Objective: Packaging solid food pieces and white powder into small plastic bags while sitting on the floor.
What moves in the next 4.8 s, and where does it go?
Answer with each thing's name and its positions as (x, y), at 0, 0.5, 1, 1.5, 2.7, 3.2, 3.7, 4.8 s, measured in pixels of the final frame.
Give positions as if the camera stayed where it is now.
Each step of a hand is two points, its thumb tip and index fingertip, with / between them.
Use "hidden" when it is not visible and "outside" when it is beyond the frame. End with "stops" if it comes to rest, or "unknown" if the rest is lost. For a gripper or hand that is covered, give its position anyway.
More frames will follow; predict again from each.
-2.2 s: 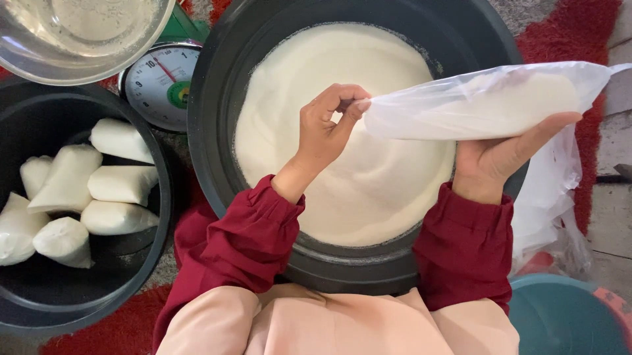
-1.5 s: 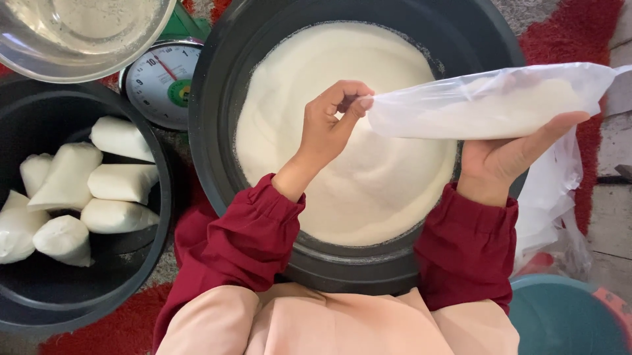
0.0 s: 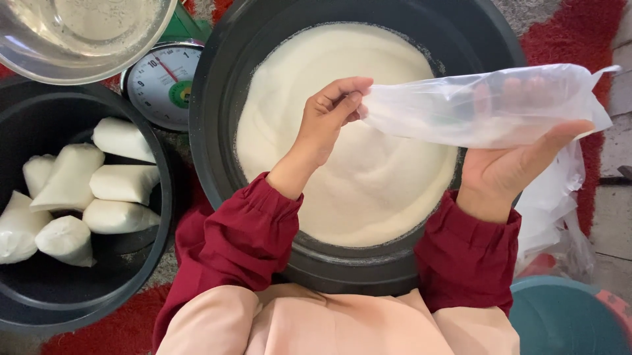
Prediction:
clear plastic bag: (486, 106) (481, 106) (469, 125) (478, 112) (483, 117) (494, 96) (479, 107) (500, 80)
left hand: (359, 98)/(367, 81) (358, 99)/(367, 81) (352, 101)/(355, 87) (364, 109)/(370, 91) (368, 131)/(385, 99) (360, 104)/(365, 88) (336, 85)/(340, 70) (374, 123)/(377, 73)
right hand: (572, 142)/(564, 85) (571, 146)/(570, 92) (535, 149)/(533, 159) (563, 137)/(551, 149) (539, 128)/(567, 88) (537, 120)/(564, 123) (560, 135)/(538, 142) (573, 127)/(565, 105)

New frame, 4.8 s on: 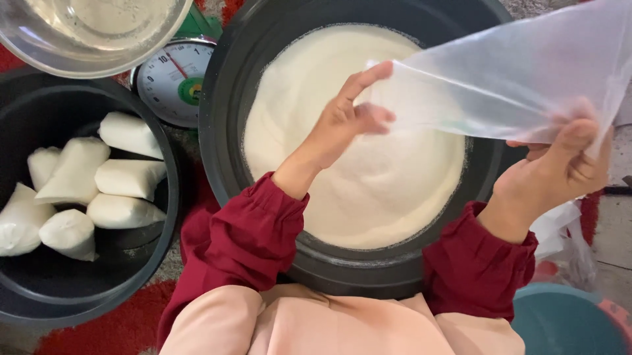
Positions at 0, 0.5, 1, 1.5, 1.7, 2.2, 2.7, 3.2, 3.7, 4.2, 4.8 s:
clear plastic bag: (513, 81) (516, 95) (487, 95) (511, 92) (501, 90) (505, 90) (503, 84) (514, 91) (507, 84) (518, 84) (504, 87)
left hand: (383, 122)/(388, 71) (383, 133)/(391, 70) (375, 115)/(373, 63) (373, 105)/(368, 94) (370, 97)/(374, 95) (358, 100)/(375, 75) (355, 92)/(361, 73) (355, 86)/(353, 73) (352, 86)/(368, 77) (366, 107)/(374, 96) (370, 136)/(385, 61)
right hand: (586, 130)/(578, 108) (595, 137)/(578, 121) (569, 132)/(554, 137) (577, 128)/(572, 152) (573, 124)/(576, 127) (592, 118)/(595, 111) (584, 116)/(582, 115) (589, 129)/(587, 125) (582, 125)/(562, 124) (573, 132)/(557, 111) (585, 133)/(576, 117)

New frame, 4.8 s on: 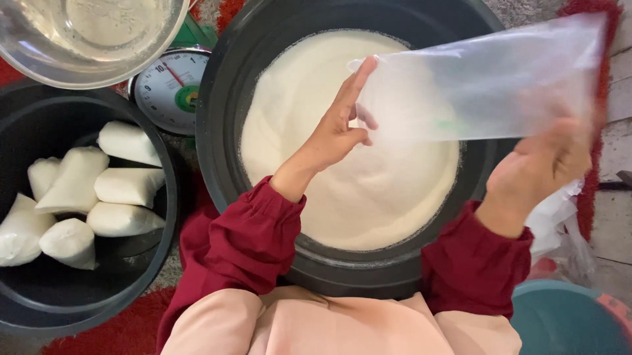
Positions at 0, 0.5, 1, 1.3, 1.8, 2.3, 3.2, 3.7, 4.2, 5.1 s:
clear plastic bag: (486, 87) (481, 86) (612, 85) (549, 141) stops
small bag of white powder: (22, 234) (22, 234) (22, 234) (22, 234) (22, 234) (22, 234) (3, 228) (10, 232) outside (368, 128)
left hand: (362, 137)/(374, 63) (364, 137)/(377, 67) (369, 118)/(378, 97) (371, 116)/(377, 103) (373, 119)/(375, 116) (374, 122)/(376, 104) (55, 220)/outside (43, 223)/outside outside (365, 157)/(379, 108)
right hand: (571, 129)/(562, 113) (523, 112)/(531, 89) outside/(630, 148) (589, 180)/(573, 174) (609, 132)/(610, 115) (414, 103)/(426, 86) (420, 104)/(432, 79) (413, 104)/(432, 76) (430, 93)/(449, 67) (374, 185)/(391, 100)

